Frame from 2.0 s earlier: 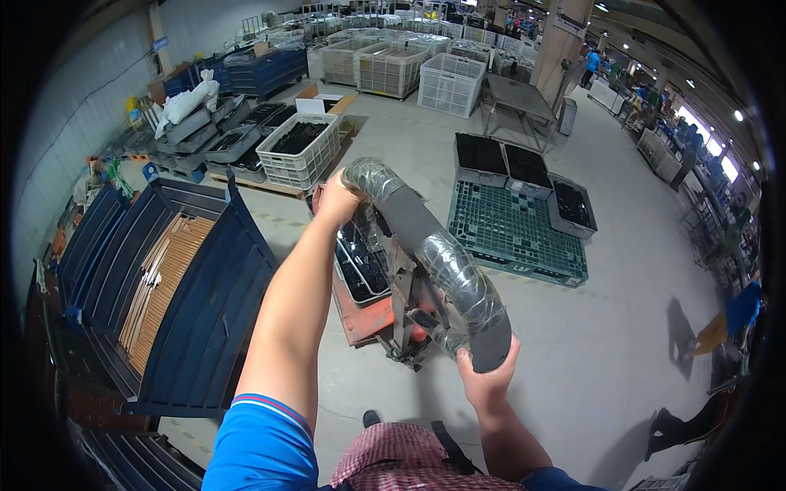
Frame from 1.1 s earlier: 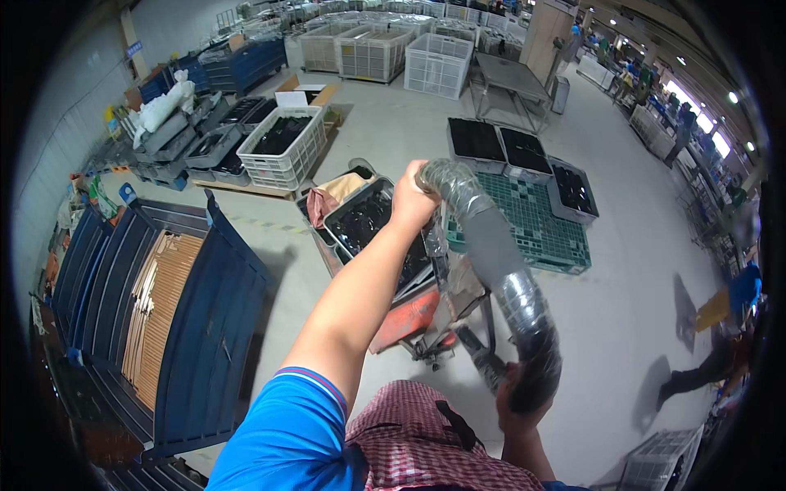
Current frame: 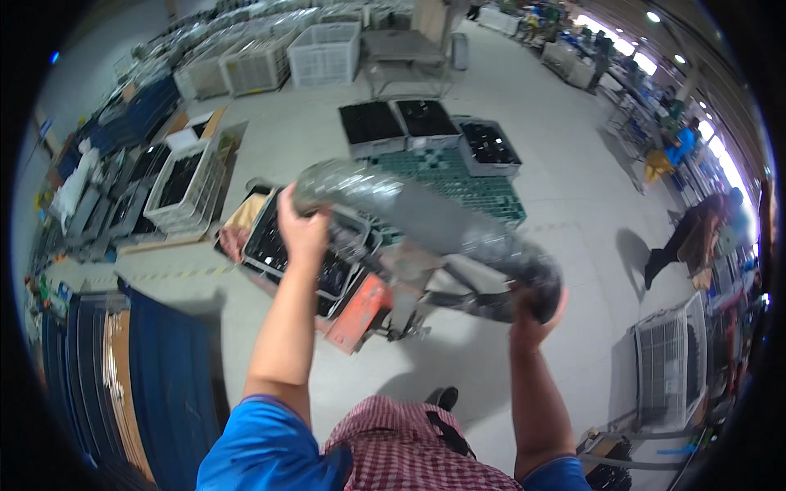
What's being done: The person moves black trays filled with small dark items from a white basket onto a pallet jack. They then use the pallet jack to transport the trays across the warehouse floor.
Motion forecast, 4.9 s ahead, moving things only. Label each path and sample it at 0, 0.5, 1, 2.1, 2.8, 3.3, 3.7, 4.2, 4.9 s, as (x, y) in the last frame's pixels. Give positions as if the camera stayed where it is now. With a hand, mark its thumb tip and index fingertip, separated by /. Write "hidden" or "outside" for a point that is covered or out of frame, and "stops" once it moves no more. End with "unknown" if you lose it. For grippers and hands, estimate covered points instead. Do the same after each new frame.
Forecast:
orange pallet jack: (366, 304) (392, 282) (353, 279) stops
left hand: (326, 203)/(301, 186) (280, 258)/(284, 251) (429, 355)/(428, 356) (404, 187)/(403, 192) (342, 125)/(344, 125) (278, 170)/(282, 172) (240, 146)/(240, 149) (244, 129)/(244, 131) (211, 153)/(222, 159)
right hand: (515, 296)/(544, 275) (470, 335)/(470, 299) (572, 376)/(574, 375) (496, 192)/(492, 191) (429, 107)/(435, 117) (388, 132)/(389, 130) (275, 115)/(278, 117) (212, 126)/(214, 129) (203, 156)/(200, 162)

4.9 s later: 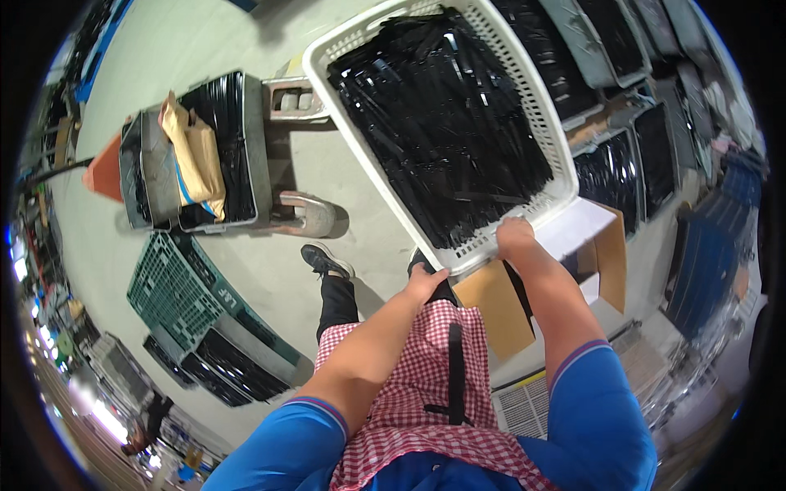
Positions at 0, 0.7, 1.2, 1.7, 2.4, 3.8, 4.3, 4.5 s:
white basket of black strips: (440, 133) (463, 121) (440, 123) (435, 110) stops
gray tray of small dark pieces: (147, 169) (147, 169) (147, 169) (147, 169) (147, 169) (147, 169) (141, 180) (133, 189)
left hand: (448, 269)/(426, 265) (465, 259)/(459, 260) (325, 310)/(324, 306) (283, 323)/(285, 314) (378, 383)/(378, 374) (327, 419)/(329, 413) (245, 409)/(249, 403) (234, 401)/(237, 396)
right hand: (500, 254)/(506, 237) (512, 246)/(513, 238) (440, 278)/(444, 260) (429, 363)/(432, 358) (514, 349)/(510, 352) (348, 317)/(364, 315) (124, 271)/(137, 273) (105, 290)/(117, 292)

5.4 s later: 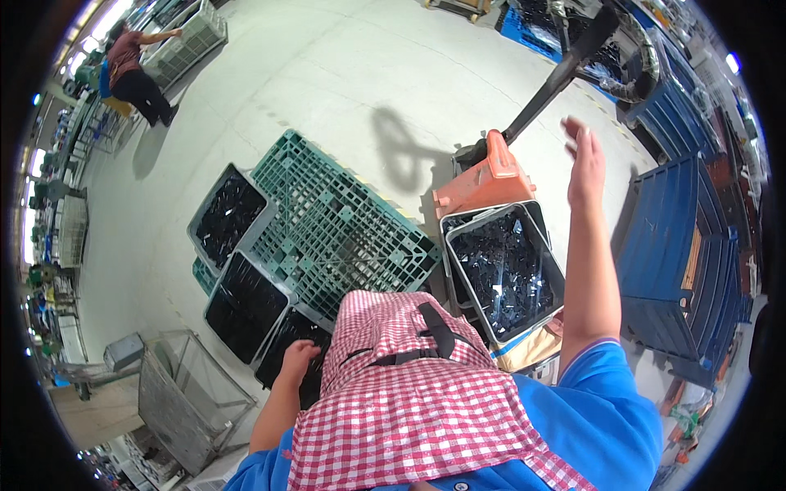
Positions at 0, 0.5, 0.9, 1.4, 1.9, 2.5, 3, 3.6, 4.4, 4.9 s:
orange pallet jack: (489, 182) (489, 182) (474, 120) (486, 69) (544, 49) (547, 23) (558, 72) (589, 105) (595, 44) (612, 33)
left hand: (315, 348)/(314, 347) (299, 57)/outside unknown
right hand: (583, 130)/(567, 123) (642, 15)/(662, 13) (650, 67)/(666, 60) (641, 60)/(658, 60) (677, 83)/(667, 97) (671, 88)/(659, 105) (679, 105)/(692, 137) (677, 155)/(679, 192) (675, 139)/(667, 162) (592, 12)/(605, 43)

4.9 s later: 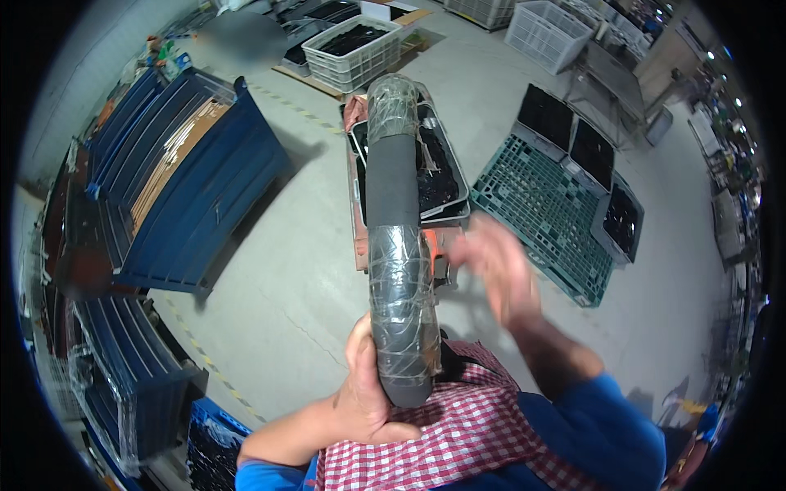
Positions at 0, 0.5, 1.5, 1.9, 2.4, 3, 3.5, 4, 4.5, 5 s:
orange pallet jack: (432, 250) (376, 275) (433, 424) (405, 430) (375, 470) outside (463, 471) (465, 457) (397, 435) (258, 401)
left hand: (416, 424)/(368, 328) (390, 46)/(424, 82) (339, 485)/(329, 473) (320, 478)/(307, 471) outside outside outside outside outside (153, 436)/(123, 405)
right hand: (507, 263)/(462, 222) (385, 394)/(426, 330) (472, 475)/(483, 475) (443, 488)/(449, 489) outside outside (453, 419)/(475, 402) (384, 403)/(407, 375) (286, 377)/(299, 350) (236, 354)/(245, 342)

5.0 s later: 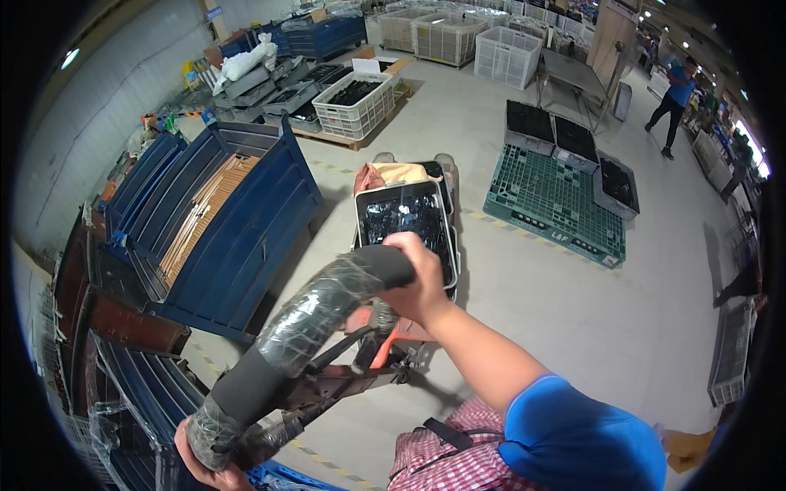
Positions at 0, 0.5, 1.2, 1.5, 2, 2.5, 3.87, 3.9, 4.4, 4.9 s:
orange pallet jack: (395, 331) (289, 245) (282, 167) (315, 138) (345, 110) (363, 95) (350, 99) (351, 100) (320, 124) (306, 139)
left hand: (229, 457)/(181, 423) (175, 345)/(158, 312) (194, 186)/(201, 168) (212, 155)/(221, 142) (246, 122)/(248, 120) (254, 116)/(244, 119) (236, 157)/(234, 157) (238, 163)/(235, 161) (249, 219)/(239, 205) (230, 249)/(221, 232)
right hand: (368, 277)/(386, 246) (347, 244)/(367, 227) (326, 188)/(344, 177) (339, 155)/(355, 141) (388, 103)/(401, 89) (377, 78)/(388, 66) (311, 144)/(323, 141) (312, 150)/(324, 147) (314, 210)/(328, 214) (293, 253)/(305, 253)

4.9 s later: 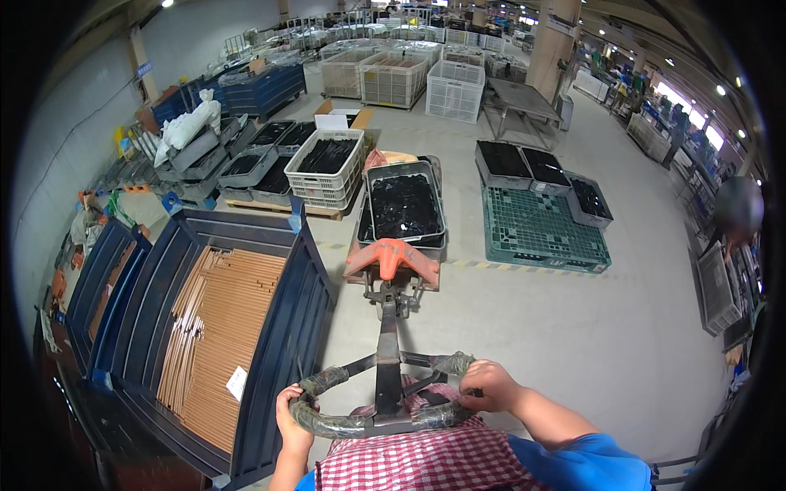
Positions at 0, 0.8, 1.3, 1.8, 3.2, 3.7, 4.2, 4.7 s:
orange pallet jack: (391, 260) (450, 299) (463, 317) (480, 324) (550, 356) (586, 371) (629, 399) (670, 393)
left hand: (316, 407)/(299, 395) (347, 468)/(325, 463) (318, 450)/(294, 438) (355, 464)/(347, 442) (559, 462)/(551, 470) (615, 444)/(609, 451) (645, 424)/(639, 432) (675, 402)/(674, 408)
right hand: (460, 401)/(468, 394) (505, 443)/(509, 429) (506, 411)/(503, 408) (482, 446)/(492, 426) (594, 425)/(590, 405) (635, 406)/(629, 390) (657, 391)/(653, 377) (681, 370)/(677, 359)

